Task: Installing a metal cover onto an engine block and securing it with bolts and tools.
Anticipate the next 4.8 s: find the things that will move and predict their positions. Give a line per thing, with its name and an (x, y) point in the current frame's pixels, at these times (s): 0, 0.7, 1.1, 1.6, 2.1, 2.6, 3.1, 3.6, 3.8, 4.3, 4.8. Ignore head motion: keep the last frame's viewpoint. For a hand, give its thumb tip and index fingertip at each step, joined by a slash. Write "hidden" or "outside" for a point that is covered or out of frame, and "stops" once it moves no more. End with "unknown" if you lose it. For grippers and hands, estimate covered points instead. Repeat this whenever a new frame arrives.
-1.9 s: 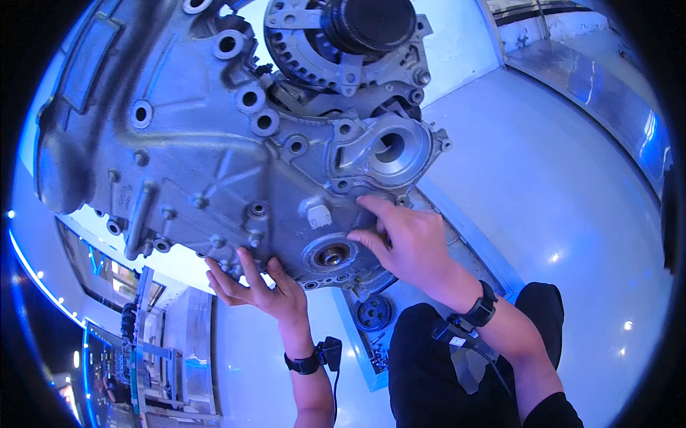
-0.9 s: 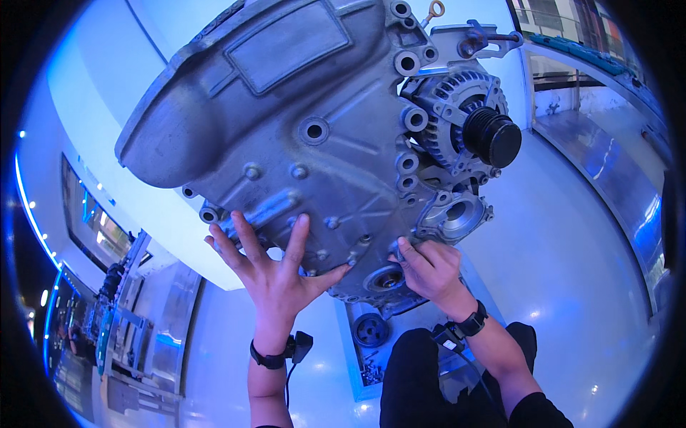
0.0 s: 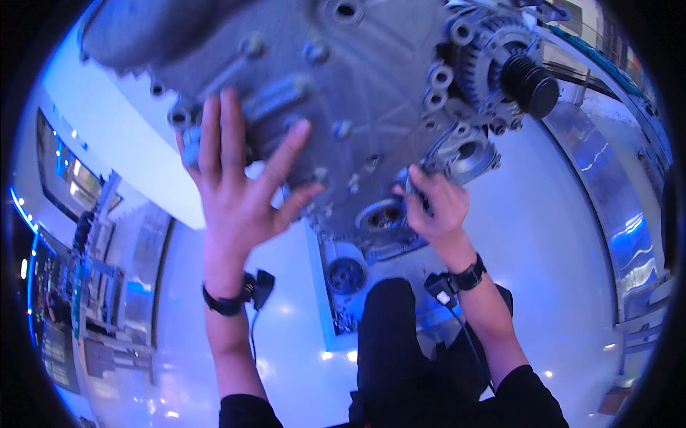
curved gray metal bracket: hidden hidden hidden hidden (422, 232) (487, 210) (497, 153) (477, 123) (476, 124) (480, 124) (481, 125)
left hand: (310, 181)/(300, 126) (362, 212)/(310, 180) (364, 214)/(309, 183) (368, 212)/(316, 186) (334, 195)/(308, 183) (317, 195)/(281, 178) (318, 200)/(278, 184) stops
right hand: (401, 187)/(410, 171) (433, 177)/(445, 165) (435, 179)/(453, 166) (425, 183)/(443, 174) (426, 195)/(434, 178) (496, 217)/(491, 203) (498, 168)/(505, 156) (476, 140)/(490, 130) (474, 140)/(487, 128) (475, 142)/(493, 129) (482, 145)/(496, 130)

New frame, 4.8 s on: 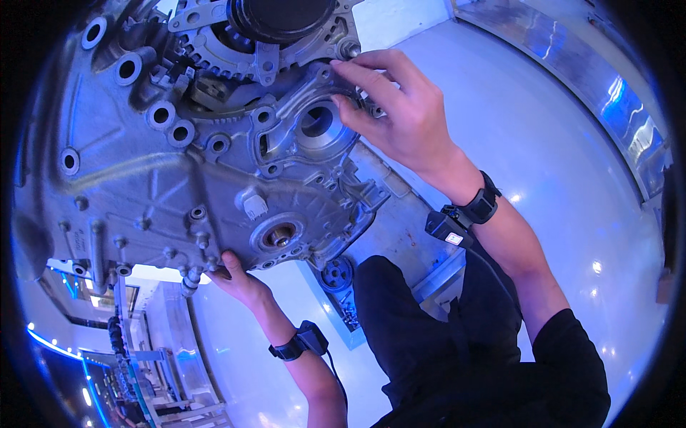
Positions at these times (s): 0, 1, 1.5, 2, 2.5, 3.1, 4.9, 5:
steel bolt: hidden hidden hidden hidden (427, 292) (374, 80) (363, 74) (363, 74)
left hand: (225, 251)/(202, 246) (220, 249)/(202, 242) (194, 245)/(190, 241) (204, 249)/(207, 237) (203, 262)/(192, 246) (214, 261)/(199, 245) (369, 115)/(325, 84) (368, 112)/(323, 83)
right hand: (346, 97)/(345, 69) (358, 90)/(363, 61) (500, 125)/(492, 117) (466, 303)/(466, 295) (432, 304)/(428, 297) (385, 103)/(389, 85) (367, 83)/(375, 77) (367, 83)/(374, 77)

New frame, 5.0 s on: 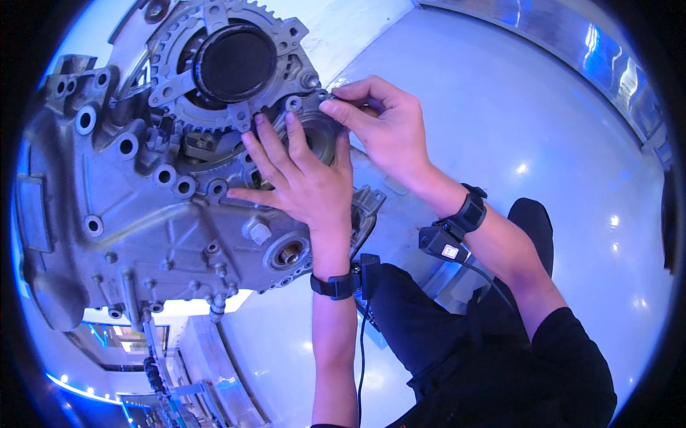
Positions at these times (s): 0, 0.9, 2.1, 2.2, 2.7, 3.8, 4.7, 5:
steel bolt: (328, 95) (325, 96) (337, 101) (335, 100) (342, 97) (332, 71) hidden hidden
left hand: (342, 128)/(295, 112) (321, 131)/(243, 152) (349, 140)/(329, 117) (348, 141)/(330, 118) (348, 141)/(335, 112) (247, 294)/(234, 293) (369, 325)/(367, 320) (376, 325)/(373, 319)
right hand: (332, 103)/(339, 96) (329, 107)/(334, 98) (326, 111)/(358, 106) (325, 116)/(362, 111) (333, 102)/(369, 105) (338, 95)/(365, 89) (361, 43)/(391, 38) (367, 40)/(397, 42)

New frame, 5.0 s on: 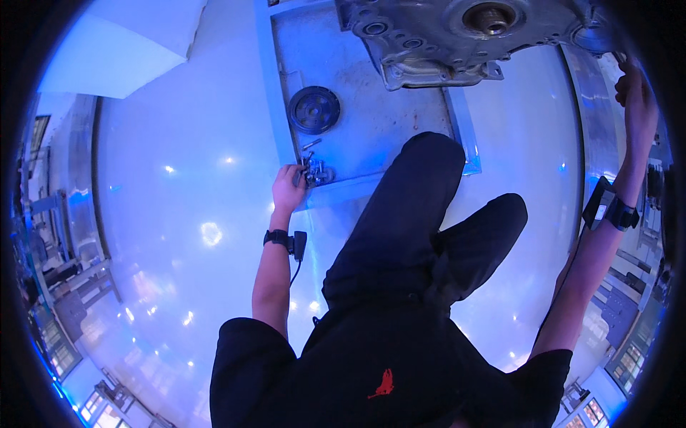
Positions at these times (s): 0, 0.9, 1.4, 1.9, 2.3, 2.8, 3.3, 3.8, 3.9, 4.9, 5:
steel bolt: hidden hidden hidden (312, 162) (356, 162) (411, 174) (404, 194) (393, 175) (391, 175) (405, 162) (405, 163)
left hand: (303, 175)/(303, 166) (321, 173)/(316, 170) (327, 180)/(321, 177) (320, 170)/(317, 166) (358, 162)/(361, 164) (409, 172)/(410, 165) (404, 186)/(407, 182) (396, 168)/(396, 164) (396, 168)/(395, 164) (404, 158)/(405, 154) (406, 158)/(407, 153)

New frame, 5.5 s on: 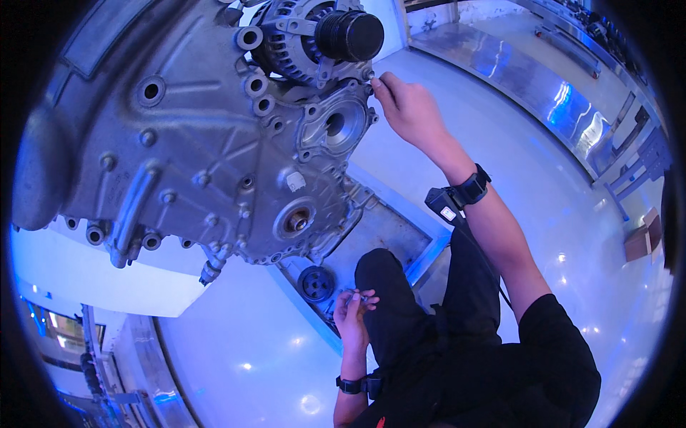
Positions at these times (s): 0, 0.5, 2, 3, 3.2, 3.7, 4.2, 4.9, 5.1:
steel bolt: (360, 296) (326, 266) (251, 187) (251, 188) (256, 180) (305, 163) (303, 145) (309, 141) (308, 147)
left hand: (356, 295)/(358, 291) (323, 268)/(327, 257) (339, 268)/(344, 267) (355, 280)/(360, 279) (361, 279)/(367, 279) (372, 281)/(378, 279) (361, 282)/(368, 282) (363, 282)/(370, 284) (366, 284)/(373, 284)
right hand: (373, 85)/(383, 93) (361, 249)/(357, 221) (263, 194)/(282, 184) (280, 196)/(279, 184) (286, 189)/(288, 180) (318, 157)/(324, 140) (316, 145)/(313, 127) (326, 144)/(323, 130) (324, 145)/(320, 126)

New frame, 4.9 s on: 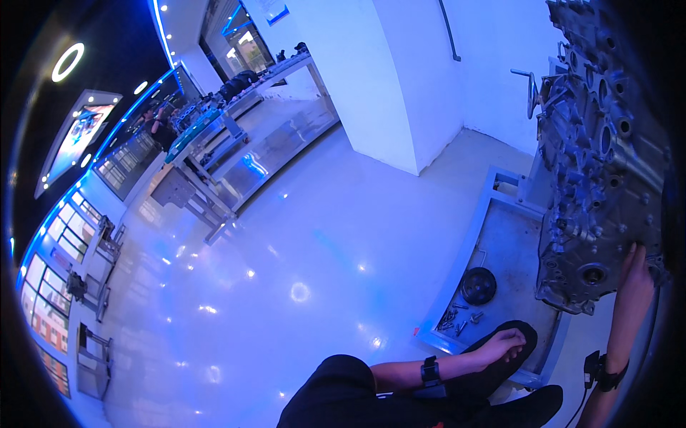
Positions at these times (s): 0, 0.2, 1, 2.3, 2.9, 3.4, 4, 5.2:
steel bolt: (637, 245) (639, 251) (632, 233) (632, 231) (634, 229) (632, 229) stops
left hand: (525, 336)/(523, 343) (524, 340)/(523, 346) (514, 340)/(514, 344) (569, 266)/(577, 253) (575, 235)/(584, 226) (569, 231)/(579, 216) (573, 232)/(577, 216) (560, 230)/(572, 220)
right hand: (634, 257)/(639, 248) (638, 260)/(646, 249) (625, 247)/(632, 251) (628, 234)/(632, 247) (629, 235)/(626, 250) (659, 265)/(655, 270) unknown

